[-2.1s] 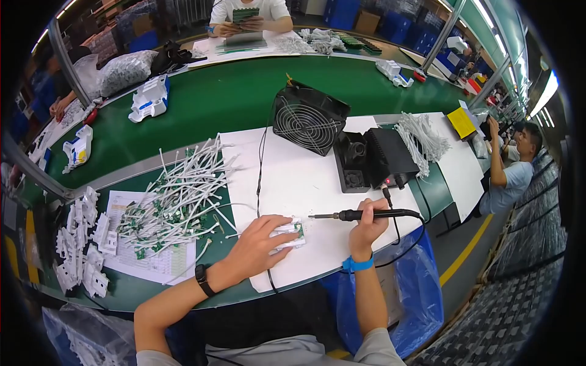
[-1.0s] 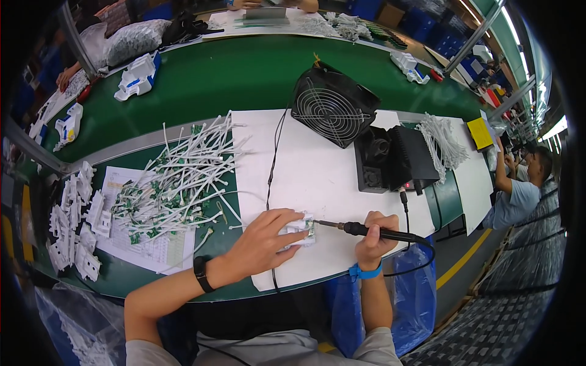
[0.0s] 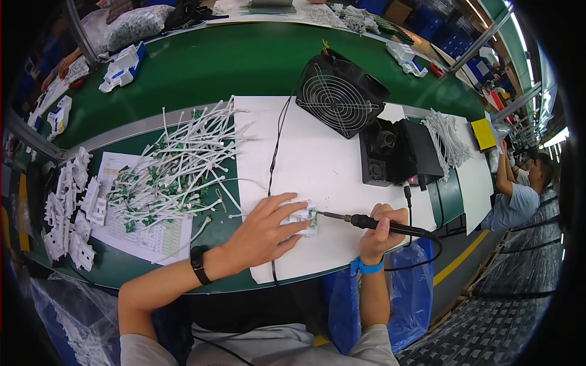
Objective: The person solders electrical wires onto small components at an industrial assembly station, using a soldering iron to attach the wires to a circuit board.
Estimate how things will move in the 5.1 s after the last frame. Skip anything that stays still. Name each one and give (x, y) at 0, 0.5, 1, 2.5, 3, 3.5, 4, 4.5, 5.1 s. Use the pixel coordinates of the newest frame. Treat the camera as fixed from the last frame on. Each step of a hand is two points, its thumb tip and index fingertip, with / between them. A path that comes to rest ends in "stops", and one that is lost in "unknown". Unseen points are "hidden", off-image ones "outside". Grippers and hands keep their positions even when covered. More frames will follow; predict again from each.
black soldering iron: (371, 222) (366, 222) (363, 222) (365, 223) (366, 223) (374, 219) (388, 195) (381, 184) (374, 210)
white plastic housing with wired circuit board: (300, 221) (299, 205) (301, 203) (302, 204) (302, 204) (303, 204) (313, 203) (309, 210) (315, 206)
left hand: (295, 237)/(306, 224) (286, 220)/(304, 208) (287, 218)/(302, 207) (287, 218)/(304, 208) (289, 218)/(304, 208) (289, 218)/(305, 208) (306, 215)/(310, 189) (295, 216)/(306, 202) (309, 234)/(311, 208)
right hand: (381, 215)/(381, 218) (378, 216)/(378, 216) (371, 217)/(373, 216) (374, 218)/(377, 218) (375, 217)/(377, 217) (386, 213)/(385, 214) (399, 199)/(396, 192) (376, 192)/(387, 181) (385, 205)/(381, 208)

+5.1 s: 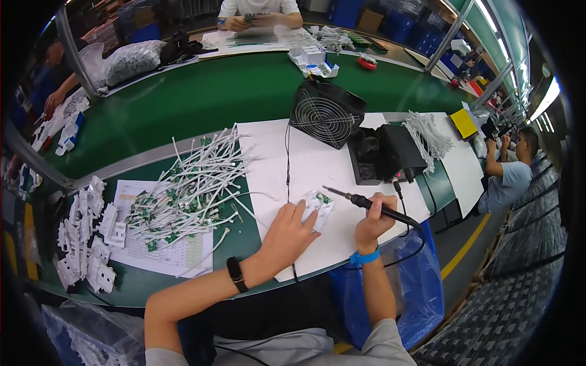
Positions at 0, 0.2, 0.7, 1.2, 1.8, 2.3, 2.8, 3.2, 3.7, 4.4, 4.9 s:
black soldering iron: (368, 204) (366, 207) (363, 206) (361, 206) (366, 207) (372, 208) (371, 207) (371, 207) (370, 209) (394, 154) (382, 145)
white plastic housing with wired circuit board: (318, 210) (318, 207) (318, 205) (318, 205) (319, 205) (320, 204) (320, 205) (318, 205) (319, 204) (320, 202) (320, 185)
left hand: (316, 235)/(314, 212) (322, 231)/(316, 209) (324, 231)/(315, 209) (324, 231)/(315, 209) (324, 231)/(315, 210) (322, 231)/(314, 210) (323, 231)/(315, 210) (324, 231)/(315, 210) (324, 231)/(314, 210) (327, 226)/(318, 212) (319, 191)/(299, 177)
right hand: (377, 197)/(374, 201) (374, 199)/(371, 204) (366, 199)/(366, 202) (364, 198)/(364, 201) (371, 199)/(370, 203) (381, 199)/(378, 206) (379, 198)/(376, 204) (380, 199)/(375, 204) (378, 200)/(374, 207) (396, 149)/(396, 151) (380, 145)/(382, 147)

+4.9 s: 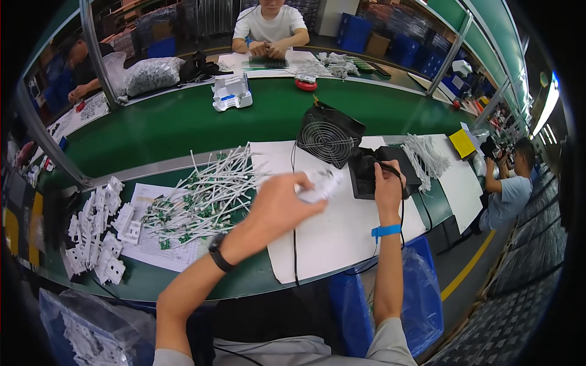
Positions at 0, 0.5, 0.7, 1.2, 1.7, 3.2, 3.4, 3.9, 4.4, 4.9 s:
white plastic housing with wired circuit board: (319, 187) (181, 132) (174, 127) (83, 164) stops
white plastic housing: (114, 188) (114, 188) (114, 188) (114, 188) (114, 189) hidden (113, 192) (119, 191) (95, 189) (153, 185)
small green circuit board with white wire: hidden hidden hidden hidden hidden (207, 166) (210, 168) (216, 177) (215, 171) (206, 167)
left hand: (321, 201)/(305, 189) (195, 139)/(182, 137) (188, 131)/(175, 128) (145, 176)/(132, 156) (124, 200)/(116, 182) (119, 192)/(118, 182) (120, 196)/(109, 179) (122, 206)/(113, 186) (101, 188)/(94, 176) (145, 166)/(152, 155)
right hand: (378, 164)/(381, 166) (370, 199)/(373, 189) (353, 215)/(356, 201) (210, 198)/(206, 186) (203, 174)/(205, 172) (200, 167)/(202, 158) (201, 170)/(202, 157) (210, 183)/(204, 172) (212, 174)/(205, 166) (206, 168)/(197, 170)

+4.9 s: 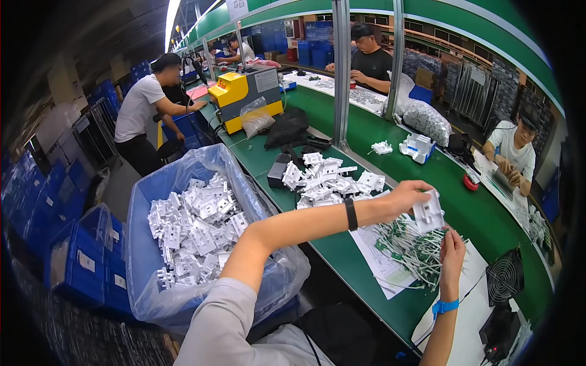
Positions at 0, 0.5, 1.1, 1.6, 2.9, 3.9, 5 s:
black soldering iron: (499, 331) (499, 331) (499, 331) (499, 331) (499, 331) (500, 329) (473, 351)
white plastic housing: (428, 211) (484, 218) (479, 258) (457, 265) (456, 264) (454, 329) (460, 321)
small green circuit board with white wire: (447, 231) (465, 242) (489, 258) (479, 266) (460, 258) (459, 331) (465, 322)
left hand: (428, 195)/(433, 192) (491, 195)/(492, 196) (483, 238)/(489, 253) (464, 241)/(477, 255) (459, 260)/(453, 261) (457, 329)/(465, 318) (448, 327)/(462, 322)
right hand: (447, 231)/(440, 227) (476, 239)/(473, 234) (485, 261)/(490, 252) (475, 273)/(483, 261) (445, 284)/(450, 275) (505, 316)/(505, 318) (488, 343)/(484, 348)

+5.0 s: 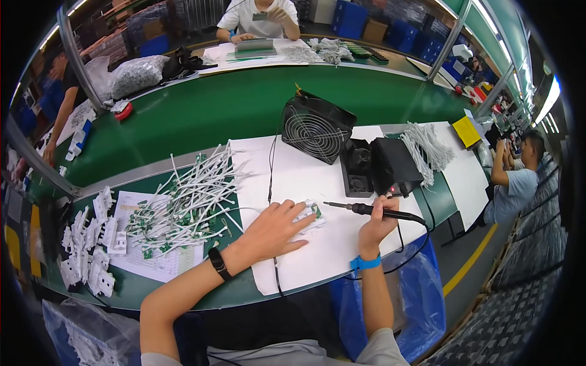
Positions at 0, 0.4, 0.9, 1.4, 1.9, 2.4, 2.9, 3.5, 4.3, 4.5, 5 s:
black soldering iron: (370, 210) (365, 216) (359, 216) (358, 216) (361, 216) (361, 217) (355, 222) (354, 222) (353, 221) (353, 221) (369, 213)
white plastic housing: (308, 217) (303, 212) (302, 213) (302, 213) (302, 213) (300, 210) (298, 210) (299, 210) (299, 210) (299, 210) (305, 208)
left hand: (301, 234)/(312, 216) (288, 225)/(305, 214) (288, 226)/(305, 215) (288, 226)/(305, 215) (287, 226)/(305, 215) (283, 223)/(304, 214) (279, 222)/(302, 214) (279, 222)/(301, 214) (280, 220)/(301, 214) (280, 221)/(302, 214) (290, 226)/(305, 208)
right hand: (376, 200)/(378, 207) (369, 207)/(373, 214) (357, 209)/(364, 213) (358, 209)/(364, 213) (360, 209)/(366, 213) (364, 209)/(369, 214) (352, 215)/(359, 219) (352, 216)/(358, 218) (354, 214)/(361, 219) (353, 214)/(361, 219) (374, 207)/(376, 213)

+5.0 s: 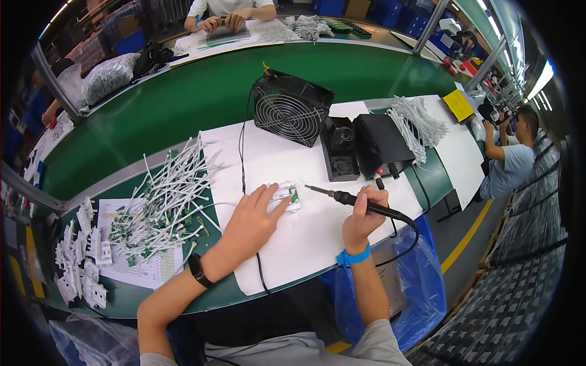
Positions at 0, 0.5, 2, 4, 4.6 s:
black soldering iron: (354, 200) (347, 194) (338, 202) (346, 203) (384, 190)
left hand: (271, 218)/(284, 198) (286, 229)/(285, 205) unknown
right hand: (360, 192)/(363, 200) (351, 188)/(355, 191) (335, 194)/(342, 199) (349, 193)/(353, 203) (392, 182)/(389, 187)

